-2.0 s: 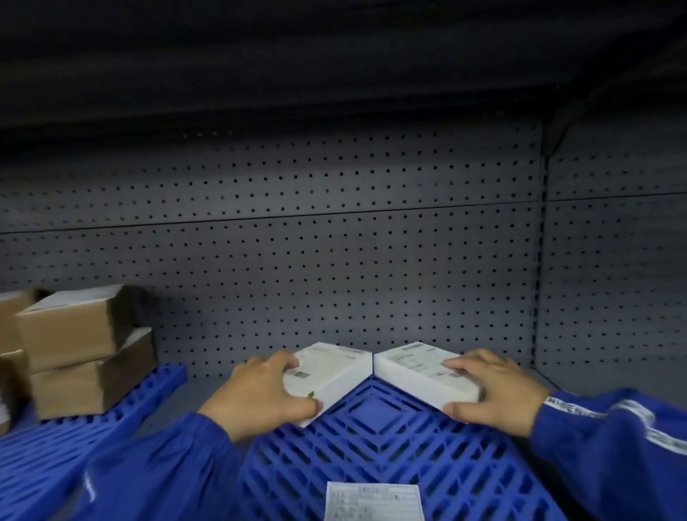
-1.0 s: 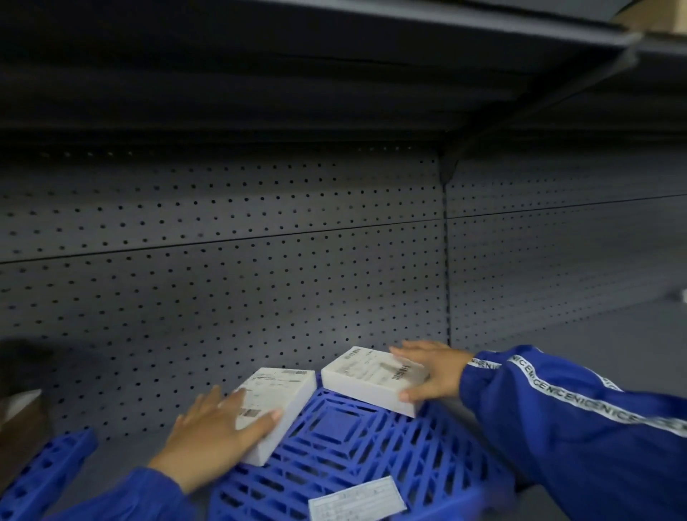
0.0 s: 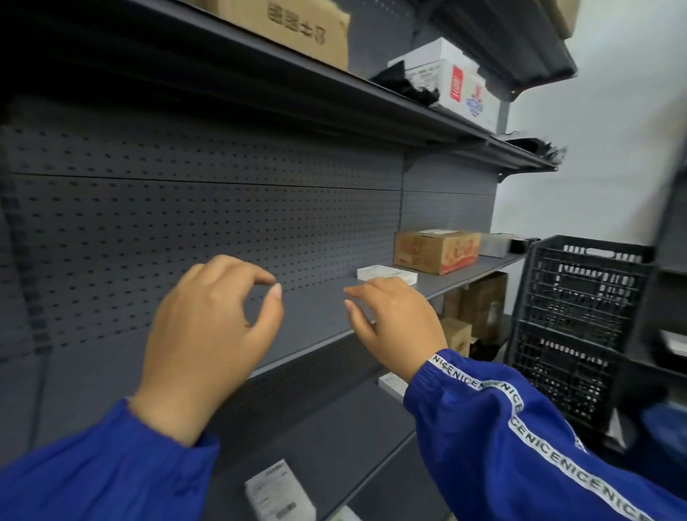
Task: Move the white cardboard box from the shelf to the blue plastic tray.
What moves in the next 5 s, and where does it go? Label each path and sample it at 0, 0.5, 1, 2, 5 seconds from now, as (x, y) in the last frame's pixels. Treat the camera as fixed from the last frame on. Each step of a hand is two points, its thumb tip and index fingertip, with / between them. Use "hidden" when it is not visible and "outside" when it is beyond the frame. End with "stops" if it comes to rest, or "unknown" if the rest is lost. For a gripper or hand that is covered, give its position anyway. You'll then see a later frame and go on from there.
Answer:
white labeled box: (386, 275) (386, 275) (387, 271) (398, 266) hidden
left hand: (271, 286)/(267, 288) (407, 267)/(396, 266) (404, 270)/(390, 260) (416, 264)/(400, 256) unknown
right hand: (348, 302)/(345, 301) (417, 270)/(419, 250) (400, 273)/(408, 256) (416, 276)/(415, 257) unknown

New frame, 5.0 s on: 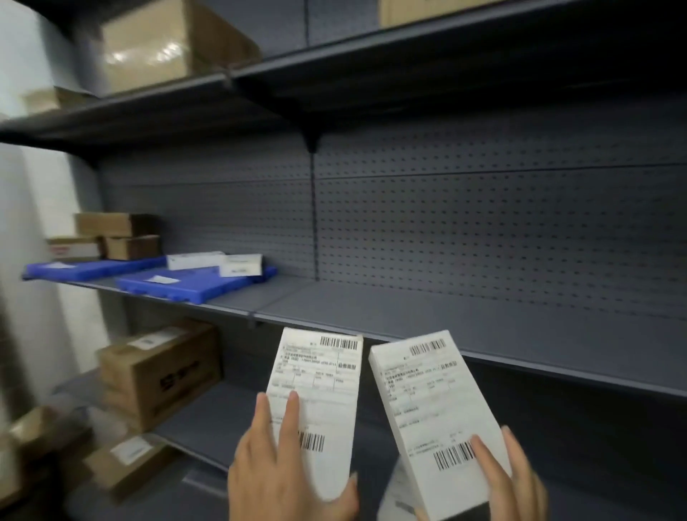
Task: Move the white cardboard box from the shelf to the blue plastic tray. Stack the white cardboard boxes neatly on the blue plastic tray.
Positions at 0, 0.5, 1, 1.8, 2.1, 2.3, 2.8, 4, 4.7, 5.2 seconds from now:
white labeled box: hidden (233, 296) (208, 233) (252, 257) stops
white labeled box: hidden (103, 305) (101, 230) (201, 249) (203, 253) (191, 247) (185, 253) stops
white labeled box: hidden hidden hidden hidden hidden hidden (133, 338) (322, 455) (323, 447) hidden
white labeled box: (413, 482) (413, 482) (413, 482) (413, 482) (413, 482) (413, 482) (413, 482) (413, 499) (402, 474) hidden

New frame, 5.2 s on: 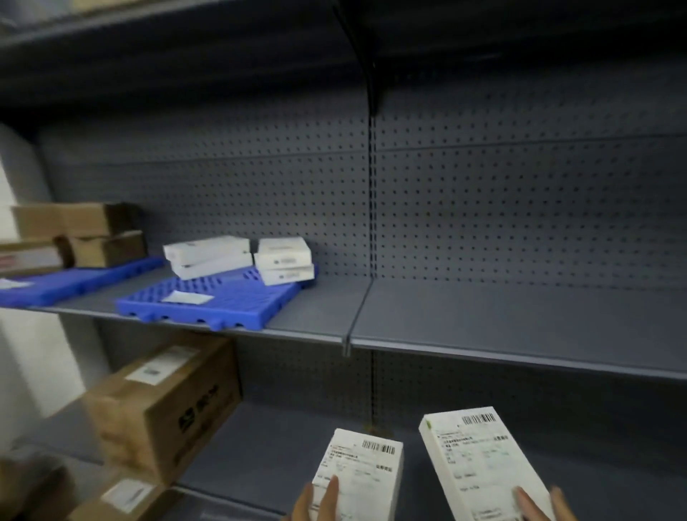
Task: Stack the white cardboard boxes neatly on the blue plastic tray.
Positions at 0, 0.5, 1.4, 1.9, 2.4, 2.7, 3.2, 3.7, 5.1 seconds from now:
white labeled box: hidden hidden (185, 228) (192, 230) (197, 236) (197, 235) stops
white labeled box: hidden hidden (284, 236) (260, 230) (266, 231) (266, 231) (266, 231) (266, 231) (278, 236)

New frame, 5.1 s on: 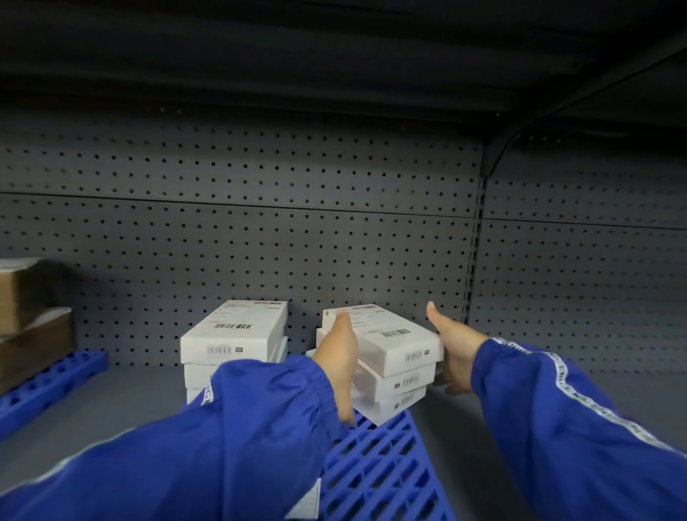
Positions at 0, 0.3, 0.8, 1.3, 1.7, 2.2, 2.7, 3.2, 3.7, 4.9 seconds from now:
white labeled box: (381, 336) (381, 339) (365, 337) (362, 334) (363, 332) (366, 332) stops
left hand: (346, 302)/(361, 340) (334, 309)/(364, 349) (316, 302)/(361, 350) (311, 301)/(360, 346) (313, 297)/(360, 344) (316, 293)/(358, 344) (260, 227)/(296, 277) (93, 309)/(138, 328) (169, 323)/(221, 345) (177, 331)/(220, 355)
right hand: (429, 299)/(407, 354) (427, 305)/(388, 367) (400, 304)/(371, 361) (398, 300)/(359, 346) (395, 298)/(359, 341) (398, 297)/(365, 341) (441, 281)/(421, 311) (324, 313)/(311, 334) (226, 305)/(257, 329) (251, 324)/(259, 355)

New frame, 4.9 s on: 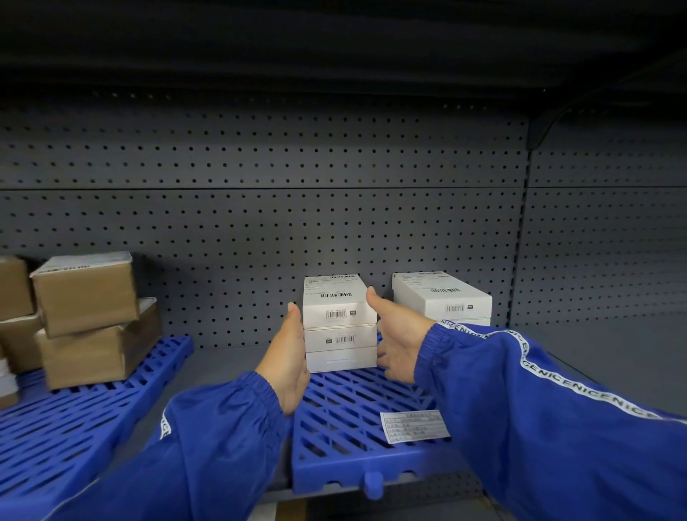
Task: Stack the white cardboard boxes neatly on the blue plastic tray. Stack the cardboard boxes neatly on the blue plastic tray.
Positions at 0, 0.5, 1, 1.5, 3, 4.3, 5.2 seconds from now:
white labeled box: (338, 301) (337, 301) (301, 299) stops
brown cardboard box with white label: (88, 292) (88, 292) (88, 292) (88, 292) (108, 290) (70, 293) (70, 293)
brown cardboard box with white label: (99, 349) (99, 349) (99, 349) (99, 349) (110, 354) (14, 341) (14, 341)
brown box with red-lettered tape: outside outside outside outside outside outside (93, 227)
left hand: (299, 303)/(341, 320) (299, 303)/(341, 316) (169, 259)/(209, 286) outside (31, 273)/(65, 309) outside (2, 195)/(55, 208)
right hand: (368, 291)/(362, 320) (363, 288)/(360, 320) (275, 236)/(307, 267) (18, 280)/(101, 305) (95, 277)/(132, 303) outside (90, 161)/(98, 203)

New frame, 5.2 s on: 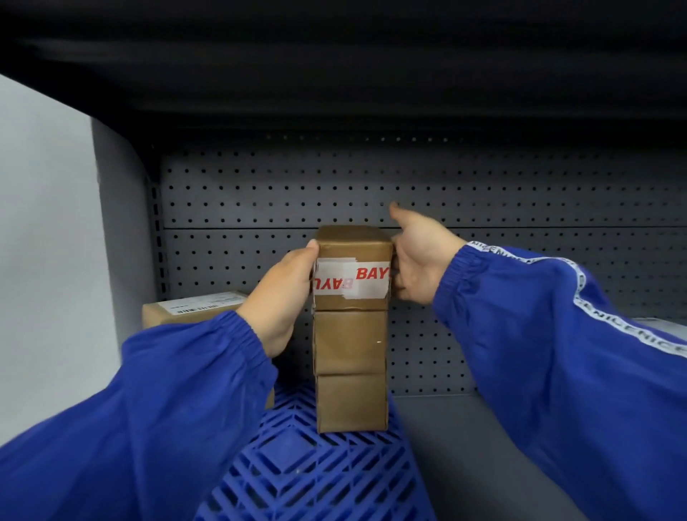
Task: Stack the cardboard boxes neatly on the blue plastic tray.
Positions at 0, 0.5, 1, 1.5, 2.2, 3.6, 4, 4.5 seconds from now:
brown cardboard box with white label: (193, 312) (193, 312) (193, 312) (193, 312) (233, 340) (226, 335) stops
brown cardboard box with white label: (240, 378) (240, 378) (240, 378) (240, 378) (231, 412) (221, 400) stops
left hand: (315, 240)/(332, 250) (298, 258)/(309, 270) (303, 268)/(331, 284) (75, 324)/(114, 326) (185, 359)/(219, 362) (170, 349)/(169, 332) (334, 379)/(311, 353) (327, 381)/(320, 400)
right hand: (390, 206)/(364, 245) (397, 228)/(371, 255) (398, 237)/(358, 276) (230, 297)/(247, 330) (255, 320)/(267, 362) (232, 328)/(258, 350) (392, 364)/(426, 339) (364, 398)/(370, 379)

